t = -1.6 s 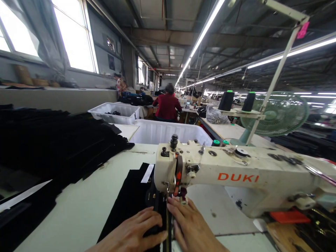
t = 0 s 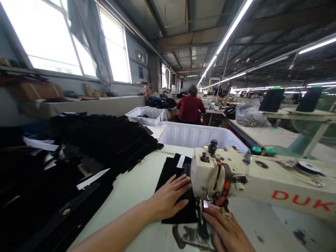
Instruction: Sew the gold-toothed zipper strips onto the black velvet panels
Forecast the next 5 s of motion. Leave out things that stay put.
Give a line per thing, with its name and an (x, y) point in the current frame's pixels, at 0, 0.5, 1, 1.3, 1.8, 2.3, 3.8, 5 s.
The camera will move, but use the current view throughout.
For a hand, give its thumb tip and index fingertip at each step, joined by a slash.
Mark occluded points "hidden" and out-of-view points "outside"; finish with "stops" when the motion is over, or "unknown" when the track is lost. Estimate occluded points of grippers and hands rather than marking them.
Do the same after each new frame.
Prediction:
black velvet panel with white label: (176, 189) (193, 206) (216, 228) (235, 247) (241, 251) (241, 247) (237, 239) outside
gold-toothed zipper strip: (200, 206) (199, 217) (197, 229) (196, 238) (201, 241) (202, 241) (203, 232) outside
plain black velvet panel: hidden hidden (106, 169) (118, 195) (168, 225) (169, 221) (172, 213) outside
left hand: (188, 205)/(195, 190) (149, 177)/(150, 170) (121, 151)/(117, 149) (136, 179)/(134, 185) outside/(200, 231) outside/(202, 229) (191, 239)/(206, 218) outside

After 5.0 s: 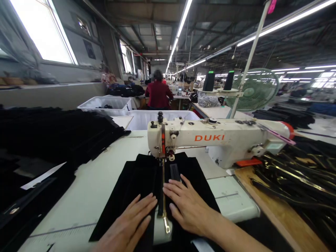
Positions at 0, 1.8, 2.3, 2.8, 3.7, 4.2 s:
black velvet panel with white label: (192, 196) (189, 186) (186, 174) (182, 167) (183, 165) (182, 161)
gold-toothed zipper strip: (164, 196) (163, 188) (163, 175) (161, 163) stops
plain black velvet panel: (131, 196) hidden hidden (137, 161) stops
right hand: (170, 209)/(161, 190) (168, 204)/(165, 213) (162, 190)/(164, 194) (164, 178)/(161, 178) (166, 166)/(164, 163) (167, 171)/(162, 167)

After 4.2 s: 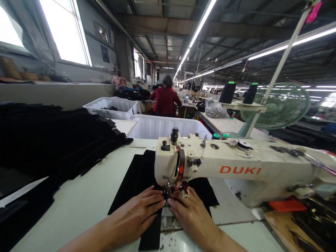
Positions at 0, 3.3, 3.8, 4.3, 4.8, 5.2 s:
black velvet panel with white label: (22, 216) (116, 227) (120, 223) (134, 225) (129, 222) (131, 219)
gold-toothed zipper strip: hidden (226, 250) (180, 236) (169, 235) (167, 235) (166, 230)
left hand: (155, 214)/(172, 204) (141, 250)/(150, 228) (139, 196)/(146, 179) (150, 199)/(156, 187) (159, 237)/(167, 211) (153, 230)/(167, 209)
right hand: (174, 206)/(168, 200) (225, 237)/(217, 240) (179, 222)/(169, 217) (169, 230)/(162, 217) (168, 228)/(163, 217) (167, 226)/(163, 218)

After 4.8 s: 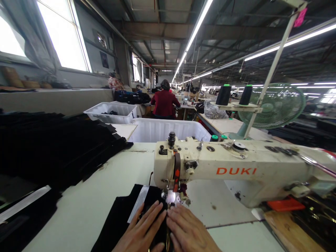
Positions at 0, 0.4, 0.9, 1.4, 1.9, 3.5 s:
black velvet panel with white label: (131, 225) (133, 222) (135, 219) (136, 217) (135, 216) outside
gold-toothed zipper strip: (168, 237) (168, 232) (168, 227) (168, 224) (168, 223) outside
left hand: (161, 239)/(167, 214) (155, 233)/(167, 211) (154, 231)/(169, 209) (154, 230)/(170, 206) (153, 226)/(168, 208) outside
right hand: (169, 230)/(164, 219) (168, 228)/(164, 220) (168, 226)/(164, 215) (168, 224)/(165, 214) (170, 218)/(165, 212) outside

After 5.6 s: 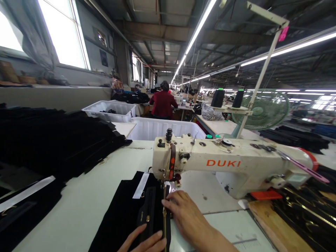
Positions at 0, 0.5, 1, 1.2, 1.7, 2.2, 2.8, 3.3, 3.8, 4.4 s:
black velvet panel with white label: hidden hidden hidden (135, 200) (135, 201) (135, 205) (138, 205) (138, 204) (135, 194) (138, 181)
gold-toothed zipper strip: (166, 220) (166, 204) (165, 208) (165, 209) (165, 211) (166, 214) (167, 220) (165, 220) (166, 207) (166, 194)
right hand: (174, 211)/(161, 201) (173, 201)/(163, 194) (175, 210)/(168, 190) (173, 208)/(168, 189) (173, 195)/(169, 189) (172, 192)/(169, 189) (172, 188)/(168, 186) (167, 177)/(169, 174) (173, 203)/(163, 196) (174, 209)/(163, 207)

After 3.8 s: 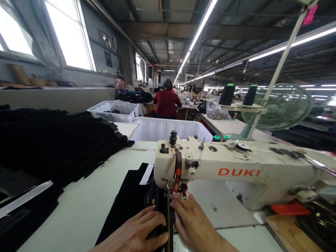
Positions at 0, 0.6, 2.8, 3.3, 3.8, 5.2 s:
black velvet panel with white label: (134, 206) (139, 189) hidden hidden (199, 228) (197, 222)
gold-toothed zipper strip: (170, 220) (169, 204) hidden hidden (166, 226) (167, 226)
plain black velvet panel: hidden hidden (52, 173) (55, 186) (129, 221) (132, 219)
left hand: (157, 246)/(177, 240) (156, 246)/(172, 206) (87, 155)/(86, 150) (83, 163)/(79, 166) (151, 243)/(157, 222) (153, 238)/(169, 218)
right hand: (178, 215)/(166, 206) (179, 222)/(166, 220) unknown

